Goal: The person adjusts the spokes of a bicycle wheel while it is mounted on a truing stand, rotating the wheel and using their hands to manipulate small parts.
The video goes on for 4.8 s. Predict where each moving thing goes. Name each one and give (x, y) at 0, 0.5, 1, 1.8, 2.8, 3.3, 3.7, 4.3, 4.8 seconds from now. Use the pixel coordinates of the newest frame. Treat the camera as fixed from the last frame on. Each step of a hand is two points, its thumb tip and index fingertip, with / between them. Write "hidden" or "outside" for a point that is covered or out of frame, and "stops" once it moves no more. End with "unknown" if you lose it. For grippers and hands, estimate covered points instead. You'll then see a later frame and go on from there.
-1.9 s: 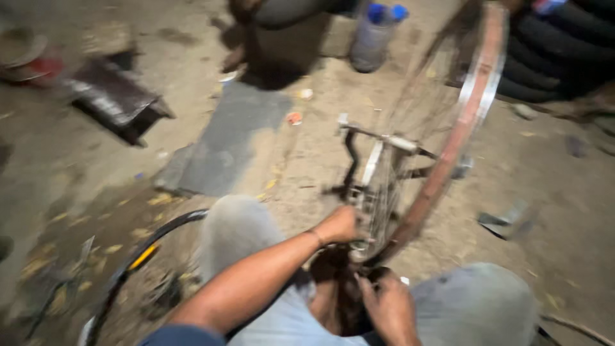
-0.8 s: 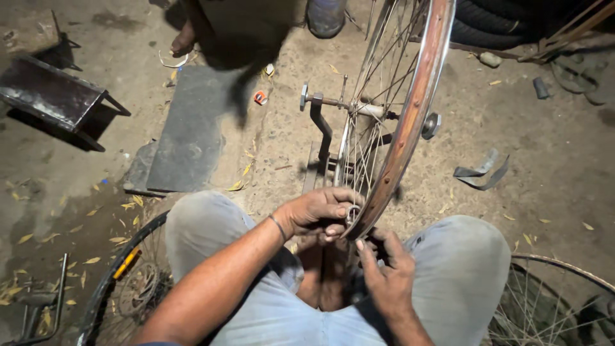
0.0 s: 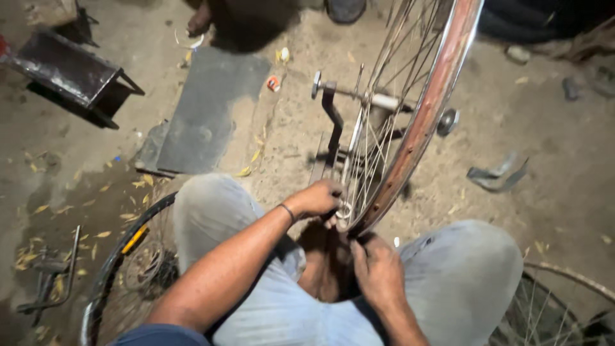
rusty spoked bicycle wheel without tire: (404, 106) (401, 98) (399, 107) (346, 160) (392, 111) (407, 112) (408, 117) (396, 155) (347, 176)
small round metal spoke wrench: (343, 210) (340, 184) (343, 201) hidden (334, 203) hidden hidden hidden hidden
left hand: (341, 204)/(342, 202) (341, 193)/(343, 188) (340, 202)/(343, 194) (342, 199)/(347, 187) (337, 204)/(338, 193) (340, 218)/(338, 215) (357, 219)/(364, 213) (345, 218)/(346, 205) (325, 201)/(327, 194)
right hand: (355, 242)/(356, 237) (355, 237)/(355, 233) (352, 244)/(354, 241) (341, 258)/(339, 250) (344, 250)/(353, 262) (348, 248)/(352, 244) (363, 248)/(366, 240) (334, 270)/(343, 270) (334, 264)/(340, 257)

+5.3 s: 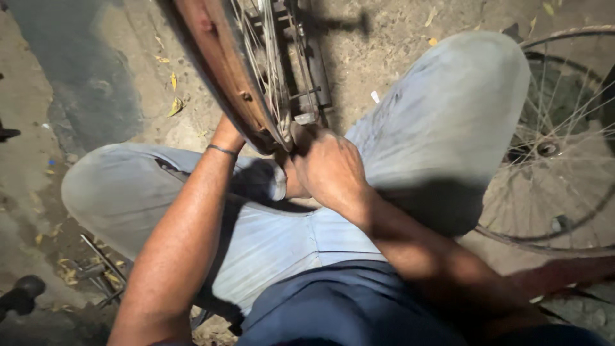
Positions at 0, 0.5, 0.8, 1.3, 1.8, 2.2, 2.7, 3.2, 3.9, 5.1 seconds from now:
rusty spoked bicycle wheel without tire: (235, 53) outside outside (238, 68) (236, 71) (225, 68) (214, 72) (200, 66) outside outside
small round metal spoke wrench: hidden (265, 94) hidden hidden hidden hidden hidden hidden hidden (280, 114)
left hand: (266, 105)/(269, 93) (258, 86)/(258, 79) (237, 80)/(232, 57) (243, 85)/(232, 71) (246, 92)/(242, 80) (235, 92)/(246, 86) (237, 97)/(250, 88) (270, 99)/(265, 80) (272, 116)/(274, 109) (278, 113)/(276, 117)
right hand: (298, 161)/(308, 152) (290, 162)/(298, 156) (283, 185)/(295, 154) (296, 170)/(304, 170) (295, 170)/(303, 167) (292, 171)/(306, 176) (295, 172)/(297, 155) (295, 171)/(299, 154) (292, 168)/(296, 162) (287, 166)/(282, 152)

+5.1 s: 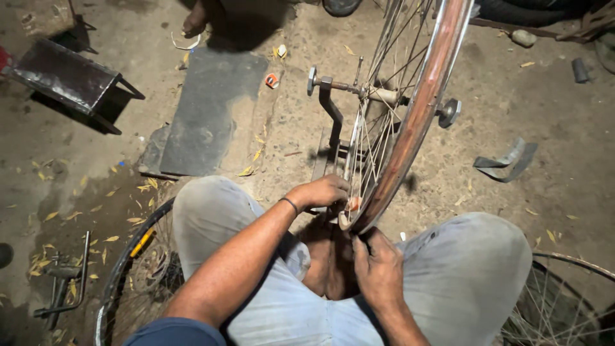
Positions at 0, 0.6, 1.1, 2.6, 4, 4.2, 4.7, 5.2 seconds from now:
rusty spoked bicycle wheel without tire: (404, 99) (402, 98) (401, 94) (326, 115) (382, 101) (395, 88) (363, 112) (389, 114)
small round metal spoke wrench: (346, 200) (347, 204) (345, 185) (362, 191) (357, 182) (347, 172) (323, 149) (330, 166)
left hand: (345, 199)/(341, 201) (350, 202)/(349, 199) (346, 187)/(344, 184) (356, 194)/(369, 187) (359, 193)/(355, 187) (348, 189)/(351, 185) (327, 163)/(326, 160) (331, 165)/(334, 160)
right hand: (358, 238)/(359, 226) (360, 234)/(363, 227) (357, 236)/(359, 223) (359, 232)/(359, 222) (362, 234)/(363, 222) (360, 231)/(361, 221) (465, 128)/(438, 145) (392, 201)/(393, 199)

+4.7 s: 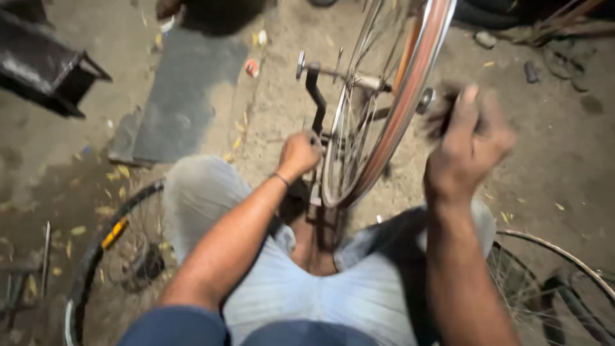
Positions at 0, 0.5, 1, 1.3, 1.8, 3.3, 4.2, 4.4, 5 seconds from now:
rusty spoked bicycle wheel without tire: (384, 86) (394, 99) (411, 99) (393, 166) (393, 166) (374, 149) (367, 141) (368, 141) (380, 140)
small round metal spoke wrench: (316, 141) (324, 157) (327, 155) hidden hidden hidden hidden hidden hidden
left hand: (321, 155)/(319, 152) (325, 156)/(327, 152) (329, 158)/(330, 154) (330, 150)/(334, 144) (337, 151)/(326, 149) (319, 157)/(318, 146) (336, 166)/(334, 154) (346, 170)/(342, 164) (336, 200)/(341, 190)
right hand: (461, 114)/(435, 131) (387, 189)/(387, 187) (390, 186)/(390, 183) (394, 181)/(396, 180) (395, 184)/(397, 185) (352, 225)/(355, 212) (348, 225)/(357, 224) stops

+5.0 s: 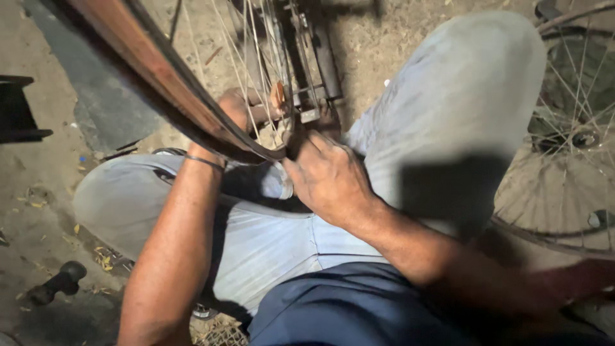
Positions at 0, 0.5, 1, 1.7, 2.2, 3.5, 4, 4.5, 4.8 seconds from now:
rusty spoked bicycle wheel without tire: (187, 62) (198, 62) (203, 66) (184, 17) outside (217, 91) outside outside outside
small round metal spoke wrench: hidden hidden (278, 98) hidden hidden hidden hidden (275, 117) (274, 113)
left hand: (276, 128)/(277, 111) (267, 78)/(269, 84) (270, 89)/(265, 79) (266, 116)/(263, 109) (266, 106)/(265, 91) (263, 111)/(258, 98) (263, 109)/(266, 86) (275, 116)/(278, 104) (267, 112)/(264, 105)
right hand: (289, 167)/(299, 155) (289, 167)/(299, 164) (289, 177)/(292, 165) (287, 166)/(288, 160) (278, 162)/(290, 162) (292, 175)/(307, 173) (290, 166)/(301, 164) (291, 163)/(291, 155) (287, 165)/(294, 162)

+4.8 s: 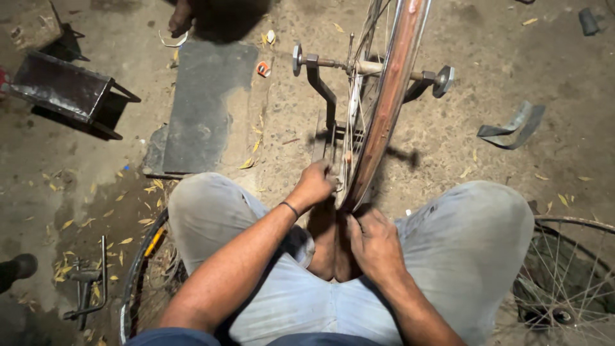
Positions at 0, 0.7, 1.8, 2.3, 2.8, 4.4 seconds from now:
rusty spoked bicycle wheel without tire: (382, 72) (382, 73) (380, 71) (389, 114) (346, 151) hidden
left hand: (331, 178)/(330, 173) (341, 174)/(344, 168) (351, 191)/(367, 173) (336, 179)/(334, 170) (326, 189)/(326, 175) (319, 142)/(323, 139)
right hand: (350, 219)/(353, 220) (350, 218)/(357, 224) (366, 218)/(370, 203) (358, 223)/(365, 216) (346, 231)/(350, 227) unknown

